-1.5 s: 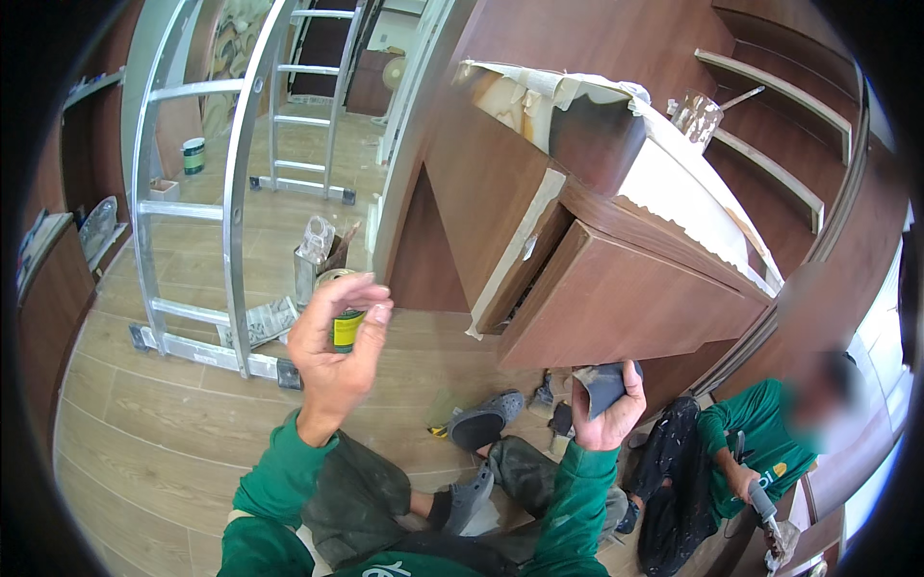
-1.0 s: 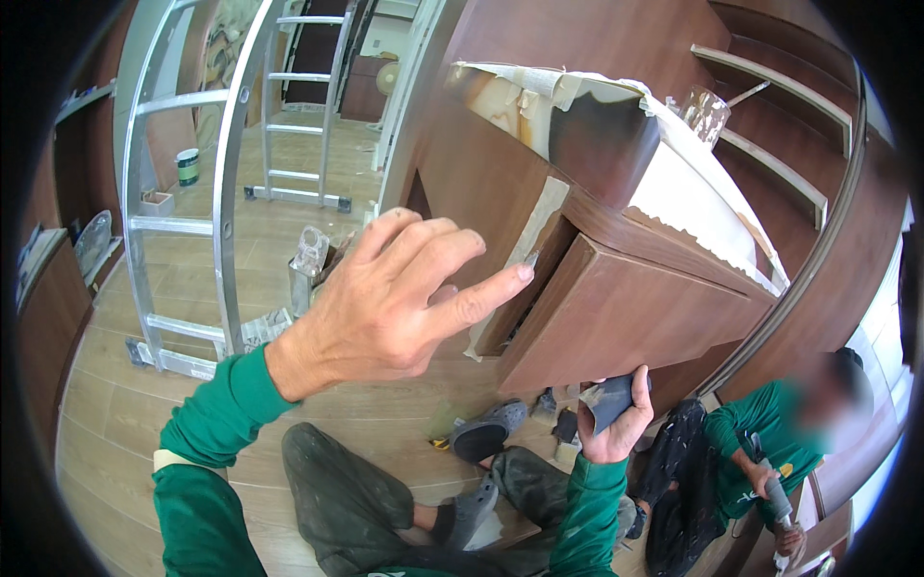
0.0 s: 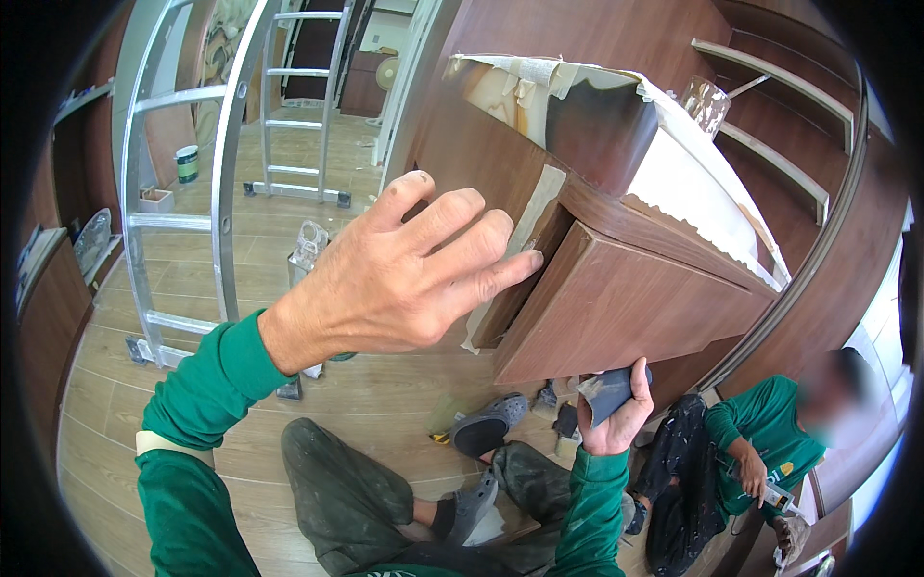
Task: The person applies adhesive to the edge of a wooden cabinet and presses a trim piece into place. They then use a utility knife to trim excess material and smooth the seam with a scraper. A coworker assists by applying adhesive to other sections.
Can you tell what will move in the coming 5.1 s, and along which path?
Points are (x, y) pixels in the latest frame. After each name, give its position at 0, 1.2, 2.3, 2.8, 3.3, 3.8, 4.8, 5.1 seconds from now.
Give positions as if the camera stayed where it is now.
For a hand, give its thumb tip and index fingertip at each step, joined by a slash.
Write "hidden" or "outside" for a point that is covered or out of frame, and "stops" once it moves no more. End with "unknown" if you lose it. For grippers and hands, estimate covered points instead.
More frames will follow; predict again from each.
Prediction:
left hand: (476, 281)/(517, 257) (458, 246)/(524, 227) (472, 228)/(535, 211) (486, 234)/(490, 209) (446, 232)/(523, 215) (454, 243)/(528, 222) (463, 263)/(520, 225) (478, 259)/(525, 216)

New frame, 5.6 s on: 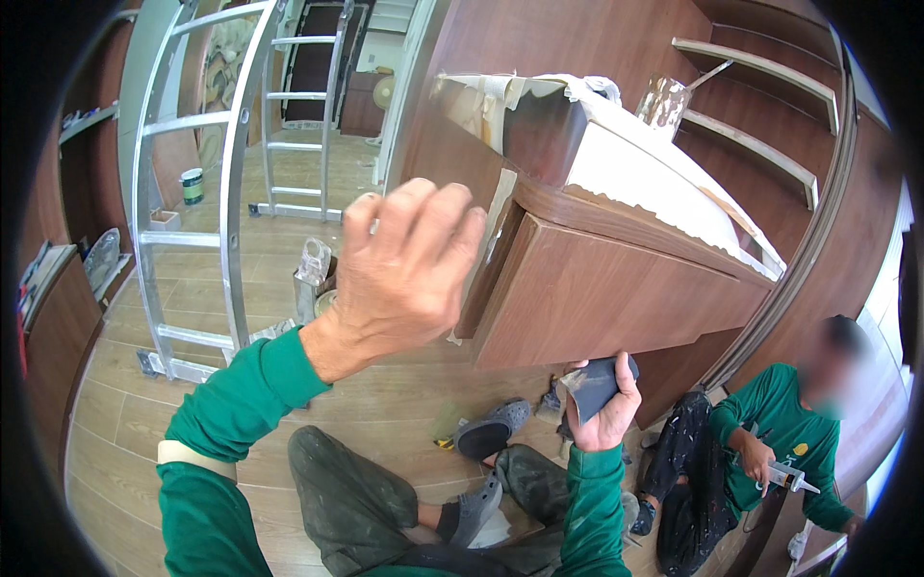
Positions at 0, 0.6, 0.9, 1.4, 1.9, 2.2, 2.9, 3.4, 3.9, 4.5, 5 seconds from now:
left hand: (440, 257)/(472, 214) (493, 252)/(467, 160) (491, 243)/(466, 152) (504, 217)/(472, 138) (481, 220)/(444, 151) (499, 216)/(459, 143) (507, 215)/(469, 126) (486, 240)/(457, 139) (493, 228)/(456, 133) (449, 280)/(476, 242) (442, 282)/(490, 258)

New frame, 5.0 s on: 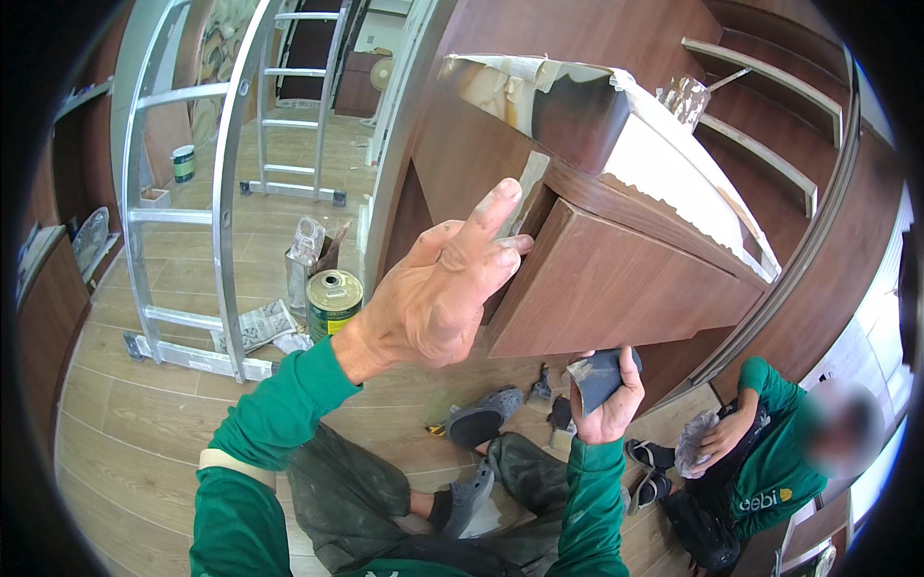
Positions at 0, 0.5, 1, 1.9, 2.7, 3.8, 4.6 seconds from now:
dark folded sandpaper: (599, 378) (597, 375) (579, 393) (588, 415) (603, 490) (610, 488) (616, 499)
left hand: (455, 265)/(517, 242) (361, 322)/(354, 273) (384, 356)/(376, 334) (394, 407)/(377, 399) (513, 409)/(506, 406) (551, 433)/(549, 426) (554, 433)/(550, 425)
right hand: (629, 348)/(624, 338) (627, 346)/(619, 335) (599, 360)/(586, 356) (578, 434)/(580, 433) (594, 498)/(601, 497) (599, 492)/(605, 496) (610, 502)/(616, 499)

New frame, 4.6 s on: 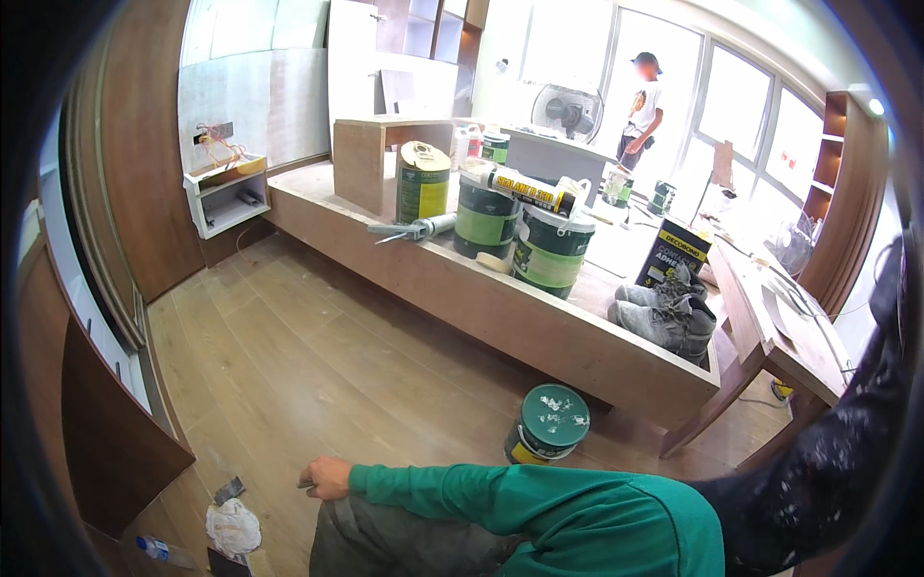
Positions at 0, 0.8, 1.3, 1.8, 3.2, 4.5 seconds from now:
dark folded sandpaper: (305, 485) (312, 479) (327, 454) (275, 448) (252, 521) (250, 475)
right hand: (313, 495)/(304, 483) (329, 500)/(309, 478) (324, 465)/(315, 461) (272, 466)/(269, 457) (257, 527)/(251, 511) (241, 494)/(237, 488)

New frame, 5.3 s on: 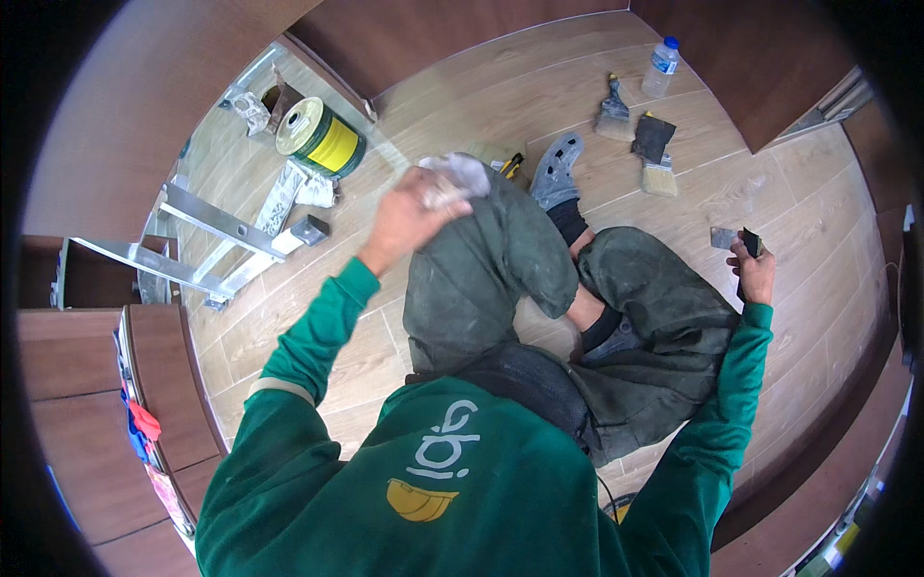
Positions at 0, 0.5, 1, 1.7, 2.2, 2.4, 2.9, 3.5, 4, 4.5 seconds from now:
dark folded sandpaper: (751, 245) (748, 248) (743, 251) (740, 253) (738, 251) (741, 253) (739, 254) (740, 255) (745, 249) (446, 235)
crumpled white rag: (455, 177) (463, 196) (431, 150) (439, 191) (389, 151) (392, 147) (469, 166) (437, 205) (387, 210) (364, 188)
left hand: (461, 202)/(440, 177) (465, 204)/(448, 170) (423, 145)/(415, 137) (452, 197)/(452, 184) (388, 121)/(379, 121) (387, 117)/(391, 129) (466, 161)/(454, 158) (428, 202)/(416, 208) (369, 170)/(377, 186) (355, 164)/(360, 170)
right hand: (735, 239)/(737, 232) (733, 242)/(738, 238) (727, 246)/(733, 246) (725, 247)/(731, 249) (725, 245)/(729, 249) (726, 247)/(731, 249) (725, 247)/(730, 249) (725, 249)/(731, 249) (723, 242)/(730, 235) (458, 238)/(460, 226)

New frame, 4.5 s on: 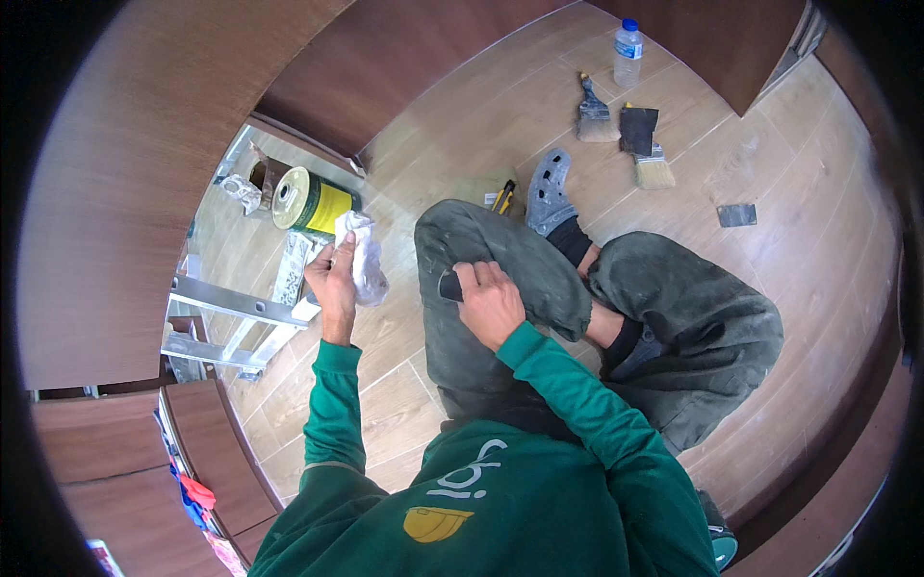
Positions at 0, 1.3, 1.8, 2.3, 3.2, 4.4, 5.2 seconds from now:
dark folded sandpaper: (450, 286) (531, 274) (755, 237) (732, 228) (734, 231) (747, 229) hidden
crumpled white rag: (361, 257) (518, 172) (632, 146) (615, 166) stops
left hand: (346, 235)/(354, 239) (483, 128)/(520, 132) (631, 123)/(626, 131) (571, 168)/(558, 155) (477, 170)/(465, 167) (469, 154)/(459, 146) (504, 182)/(494, 187)
right hand: (463, 286)/(461, 274) (527, 291)/(528, 257) (739, 232)/(743, 228) (722, 228)/(732, 212) (719, 232)/(729, 218) (731, 222)/(736, 211) unknown

